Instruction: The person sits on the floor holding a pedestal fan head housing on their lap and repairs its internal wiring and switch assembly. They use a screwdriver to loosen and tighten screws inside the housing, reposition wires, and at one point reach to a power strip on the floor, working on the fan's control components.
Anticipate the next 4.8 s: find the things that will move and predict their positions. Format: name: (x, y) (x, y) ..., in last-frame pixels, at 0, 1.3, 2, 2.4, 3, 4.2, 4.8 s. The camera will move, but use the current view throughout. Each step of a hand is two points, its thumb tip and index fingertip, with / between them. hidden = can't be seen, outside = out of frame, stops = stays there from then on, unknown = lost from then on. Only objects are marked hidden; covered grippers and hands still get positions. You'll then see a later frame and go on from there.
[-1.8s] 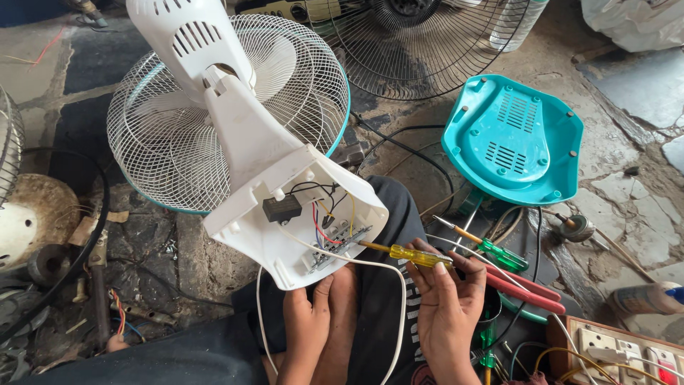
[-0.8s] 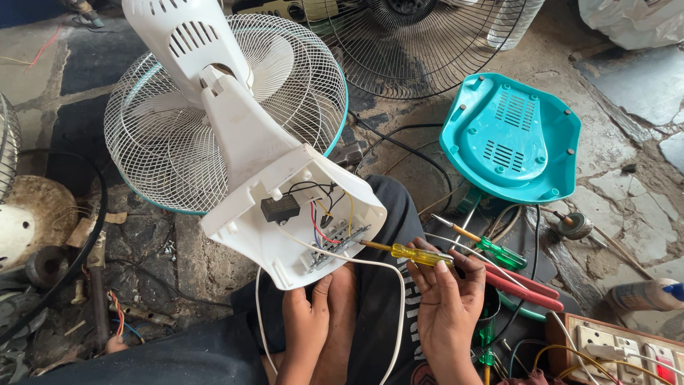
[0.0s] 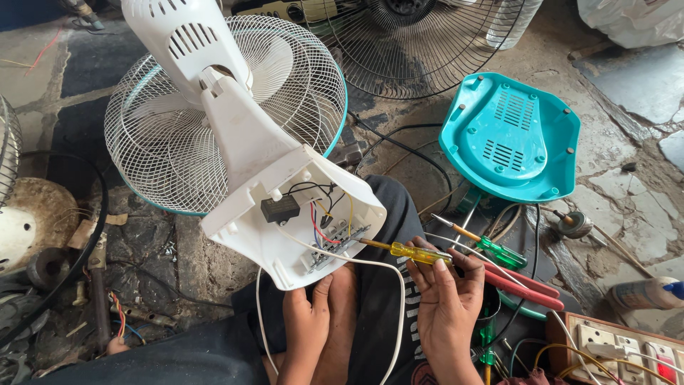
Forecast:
white fan with teal-rimmed grille: (253, 144) (278, 141) (275, 142) (274, 142) (275, 139) (265, 137) (267, 137)
yellow tester screwdriver: (411, 252) (382, 258) (385, 257) (387, 258) (412, 249) (416, 224) (416, 224)
left hand: (327, 276)/(319, 264) (337, 266)/(328, 252) stops
right hand: (443, 264)/(452, 255) (428, 257)/(437, 244) (428, 256)/(438, 245) (426, 258)/(438, 243) (465, 223)/(451, 210) (462, 211)/(454, 193) (460, 210)/(453, 194)

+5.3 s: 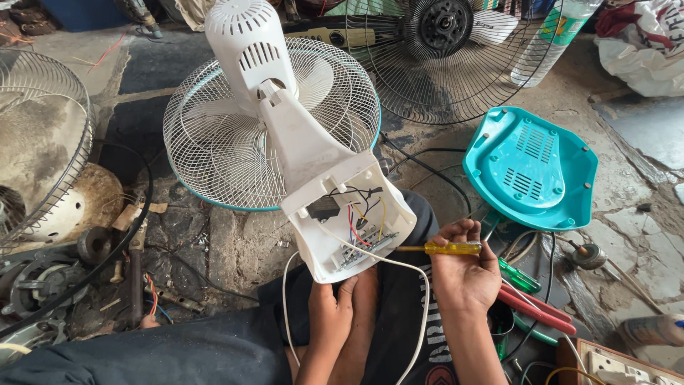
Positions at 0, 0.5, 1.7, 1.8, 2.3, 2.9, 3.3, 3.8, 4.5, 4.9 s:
white fan with teal-rimmed grille: (302, 148) (300, 147) (298, 146) (298, 146) (282, 149) (309, 148) (330, 141) stops
yellow tester screwdriver: (444, 248) (440, 247) (441, 259) (434, 272) (386, 315) stops
left hand: (352, 275)/(345, 262) (353, 274)/(342, 260) (352, 275)/(343, 261) (351, 275)/(343, 261) (315, 282)/(322, 261) (306, 244)/(321, 222) (304, 228)/(343, 209) (310, 239)/(339, 221) (305, 234)/(336, 213) (305, 235)/(338, 218)
right hand: (486, 241)/(478, 225) (481, 241)/(474, 224) (480, 252)/(474, 233) (474, 261)/(472, 240) (516, 315)/(511, 288) (460, 217)/(435, 212) (425, 190)/(398, 185) (421, 192)/(403, 187) (422, 196)/(400, 189) (424, 198)/(401, 192)

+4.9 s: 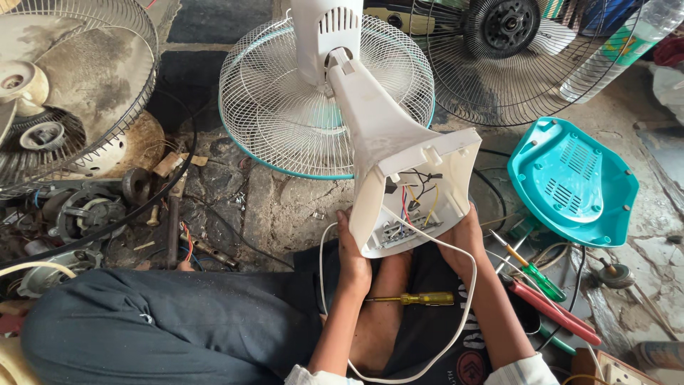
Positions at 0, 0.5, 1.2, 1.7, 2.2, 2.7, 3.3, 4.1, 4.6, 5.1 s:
white fan with teal-rimmed grille: (374, 122) (372, 122) (368, 123) (367, 124) (368, 121) (365, 123) (349, 130) (328, 124) (323, 129) (331, 126)
yellow tester screwdriver: (417, 298) (417, 298) (417, 298) (417, 298) (417, 298) (417, 298) (417, 298) (417, 298) (417, 298) (400, 305)
left hand: (336, 212)/(369, 201) (335, 214)/(365, 202) (350, 208)/(373, 199) (339, 212)/(364, 198) (334, 217)/(359, 201) (332, 220)/(358, 203) (339, 218)/(349, 205) (307, 218)/(321, 198) (304, 228)/(315, 211) (306, 223)/(322, 207)
right hand: (458, 195)/(434, 185) (460, 194)/(433, 184) (449, 195)/(425, 186) (451, 194)/(429, 186) (451, 196)/(426, 187) (450, 194)/(427, 186) (481, 223)/(467, 204) outside outside/(580, 346) (402, 321)/(403, 291)

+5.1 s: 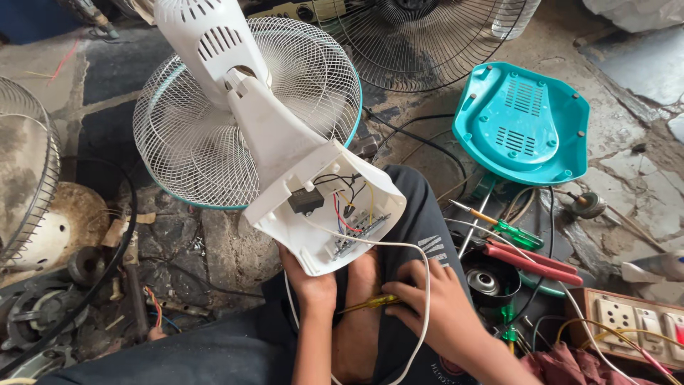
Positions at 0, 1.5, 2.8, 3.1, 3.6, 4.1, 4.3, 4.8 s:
white fan with teal-rimmed grille: (273, 137) (283, 132) (290, 127) (294, 130) stops
yellow tester screwdriver: (379, 301) (428, 245) (430, 313) stops
left hand: (278, 241)/(291, 219) (356, 252)/(353, 244) (292, 234)/(318, 210) (295, 229)/(319, 205) (300, 225)/(315, 204) (298, 227)/(320, 204) stops
right hand: (394, 310)/(387, 281) (430, 256)/(439, 245) (452, 213)/(435, 210) (422, 160)/(388, 158) (415, 166)/(390, 164) (412, 168)/(387, 166) stops

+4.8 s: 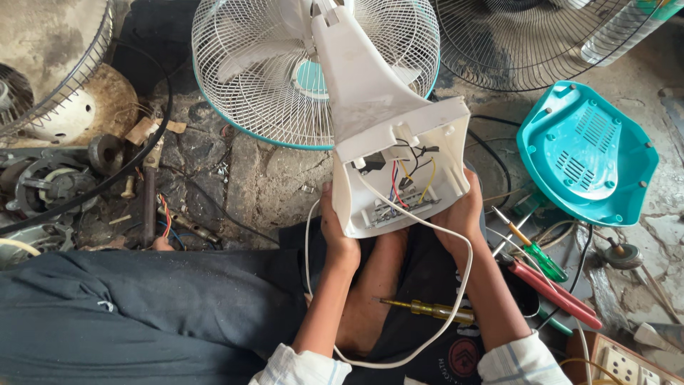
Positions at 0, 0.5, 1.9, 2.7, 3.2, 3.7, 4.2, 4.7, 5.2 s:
white fan with teal-rimmed grille: (355, 88) (360, 89) (363, 86) (381, 83) (384, 83) (383, 83) (379, 84) stops
yellow tester screwdriver: (431, 309) (431, 309) (431, 309) (423, 266) (422, 261) (417, 261) (427, 259) (431, 284) (431, 284)
left hand: (324, 188)/(347, 175) (335, 189)/(347, 173) (333, 196)/(353, 189) (388, 228)/(381, 199) (390, 227)/(382, 196) (389, 227)/(381, 194) (380, 242)/(371, 194) (340, 187)/(370, 181) (338, 181)/(365, 172)
right hand: (458, 163)/(432, 156) (460, 167)/(435, 162) (480, 191)/(473, 180) (414, 270)/(426, 260) (412, 263)/(425, 257) (409, 262)/(417, 262) (426, 266)/(437, 259) (503, 156)/(475, 145) (481, 163)/(447, 150)

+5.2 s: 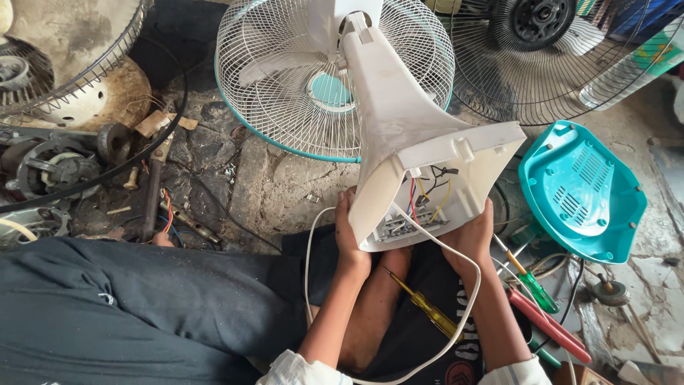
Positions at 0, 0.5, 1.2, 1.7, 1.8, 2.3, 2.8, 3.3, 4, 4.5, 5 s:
yellow tester screwdriver: (426, 306) (426, 306) (426, 306) (426, 306) (426, 306) (426, 306) (426, 306) (411, 285) stops
left hand: (341, 194)/(367, 188) (340, 196)/(367, 185) (344, 191)/(371, 185) (348, 192)/(372, 183) (346, 192)/(371, 183) (345, 192)/(372, 181) (346, 200)/(358, 196) (382, 248)/(374, 215) (385, 245)/(376, 217) stops
right hand: (480, 191)/(449, 175) (480, 191)/(446, 176) (479, 191)/(448, 177) (480, 191)/(448, 176) (478, 190)/(446, 176) (480, 191)/(450, 177) (484, 233)/(481, 235) (402, 289)/(413, 275) (403, 287)/(416, 274) stops

